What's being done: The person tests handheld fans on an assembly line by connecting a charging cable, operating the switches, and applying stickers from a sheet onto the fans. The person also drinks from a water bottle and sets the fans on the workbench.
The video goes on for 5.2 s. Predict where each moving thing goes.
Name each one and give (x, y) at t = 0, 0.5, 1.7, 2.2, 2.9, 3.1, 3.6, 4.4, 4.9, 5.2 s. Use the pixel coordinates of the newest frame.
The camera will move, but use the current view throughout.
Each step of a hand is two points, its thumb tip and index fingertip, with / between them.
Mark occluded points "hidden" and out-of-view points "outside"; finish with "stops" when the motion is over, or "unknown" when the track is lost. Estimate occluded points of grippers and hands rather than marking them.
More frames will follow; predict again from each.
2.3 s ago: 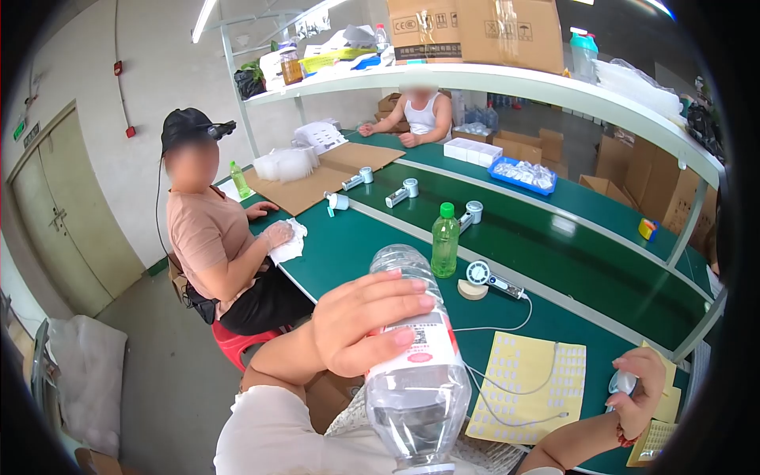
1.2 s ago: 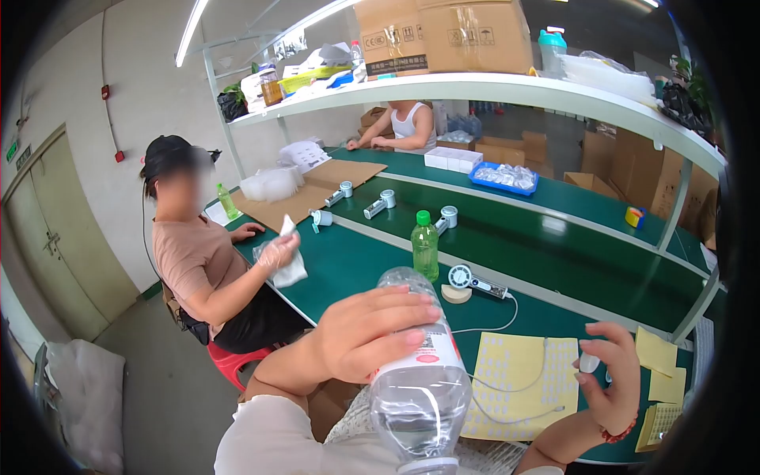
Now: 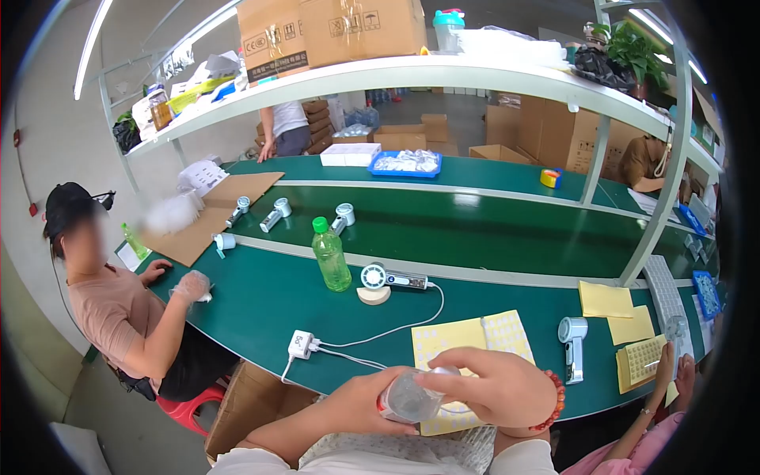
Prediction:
clear water bottle with red and white label: (410, 398) (413, 390) (405, 387) (491, 363) (494, 379) (487, 381) (471, 386) (472, 378) (449, 271) (444, 262)
white bottle cap: (445, 375) (434, 371) hidden hidden hidden hidden hidden hidden (465, 236) (471, 230)
left hand: (414, 433)/(416, 374) (416, 421)/(417, 369) (374, 376)/(380, 329) (236, 259)/(232, 238) (354, 354)/(368, 344) (379, 389)/(399, 373) (430, 430)/(457, 364) (469, 407)/(499, 339) (465, 309)/(439, 228) (446, 295)/(418, 208)
right hand: (448, 399)/(422, 385) (417, 375)/(407, 354) (439, 365)/(402, 355) (542, 322)/(531, 284) (546, 352)/(544, 310) (538, 356)/(531, 318) (500, 381)/(479, 344) (477, 363)/(479, 328) (447, 335)/(459, 268) (427, 313)/(436, 269)

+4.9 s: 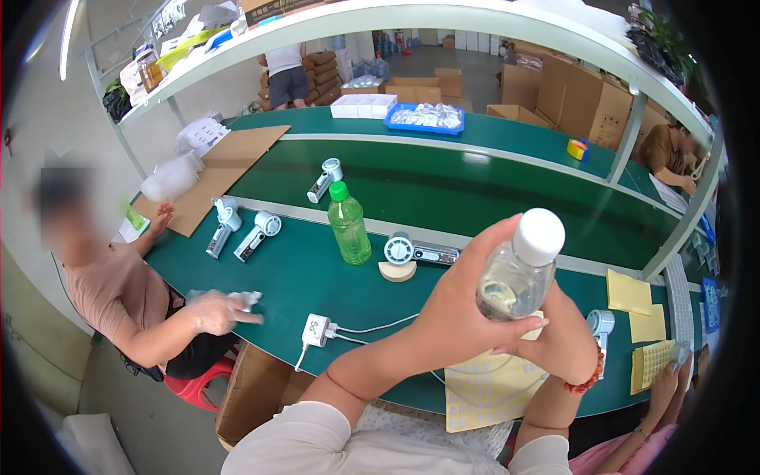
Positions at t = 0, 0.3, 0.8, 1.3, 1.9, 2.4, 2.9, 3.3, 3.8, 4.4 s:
clear water bottle with red and white label: (517, 275) (517, 266) (526, 205) outside outside outside hidden hidden hidden hidden
white bottle cap: (540, 233) (552, 229) (580, 155) hidden hidden hidden hidden hidden hidden hidden
left hand: (536, 330)/(515, 223) (517, 312)/(495, 194) (498, 349)/(472, 220) (471, 394)/(507, 279) (445, 368)/(472, 223) (476, 345)/(488, 228) (467, 338)/(481, 213) (488, 347)/(506, 229) (498, 342)/(507, 227) (513, 346)/(520, 239)
right hand: (501, 348)/(523, 269) (478, 318)/(493, 265) (494, 243)/(519, 199) outside outside outside outside outside outside outside

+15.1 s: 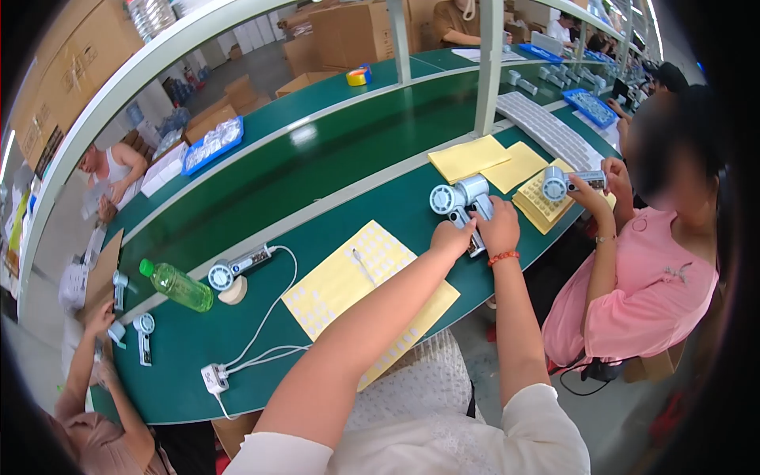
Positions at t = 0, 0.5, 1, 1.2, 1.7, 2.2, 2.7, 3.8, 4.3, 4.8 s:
light blue handheld fan: (457, 216) (337, 239) (290, 277) (292, 278) (293, 306) (281, 319) (285, 311) (273, 293) (269, 313) (253, 335)
light blue handheld fan: (480, 199) (398, 211) (319, 263) (321, 264) (330, 286) (327, 306) (324, 295) (319, 266) stops
left hand: (468, 222)/(459, 239) (343, 254)/(343, 237) (286, 279)/(293, 271) (291, 283)/(292, 270) (298, 311)/(285, 288) (300, 330)/(288, 346) (294, 314)/(278, 301) (260, 303)/(293, 277) (253, 332)/(301, 302) (235, 357)/(299, 344)
right hand: (474, 213)/(491, 199) (403, 202)/(388, 209) (314, 262)/(316, 256) (316, 268)/(316, 253) (329, 296)/(311, 272) (331, 320)/(321, 333) (332, 293)/(313, 271) (325, 264)/(307, 262) (324, 272)/(306, 268) (324, 274)/(309, 267)

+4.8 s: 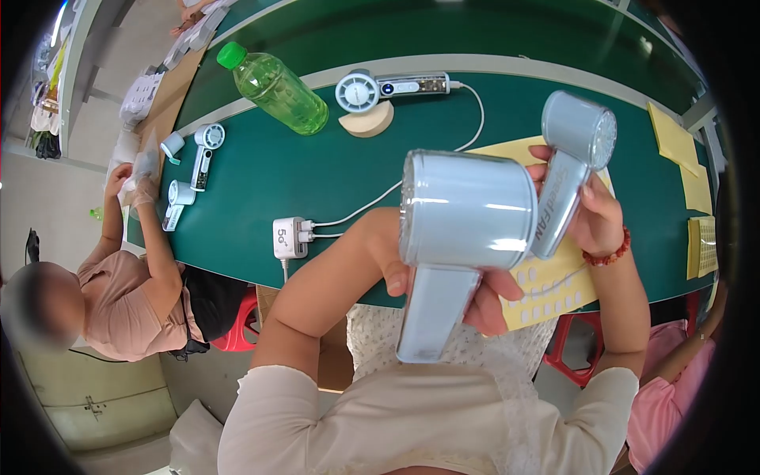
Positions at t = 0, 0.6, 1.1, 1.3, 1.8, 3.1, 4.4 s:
light blue handheld fan: (451, 249) (472, 152) (461, 157) (458, 159) (457, 159) (526, 64) (538, 75)
light blue handheld fan: (568, 170) (577, 155) (585, 105) (586, 106) (589, 111) (594, 126) (594, 126)
white charging cable: (330, 235) (330, 235) (330, 235) (330, 235) (330, 235) (529, 267) (527, 283)
left hand: (394, 287)/(506, 286) (475, 149)/(491, 135) (423, 133)/(497, 153) (421, 134)/(492, 153) (422, 135)/(492, 155) (512, 43)/(537, 56) (535, 60)/(555, 68)
right hand: (588, 190)/(536, 148) (595, 152)/(569, 140) (595, 146)/(607, 109) (594, 147)/(605, 112) (597, 145)/(609, 108) (564, 170)/(555, 146) (565, 159)/(553, 165)

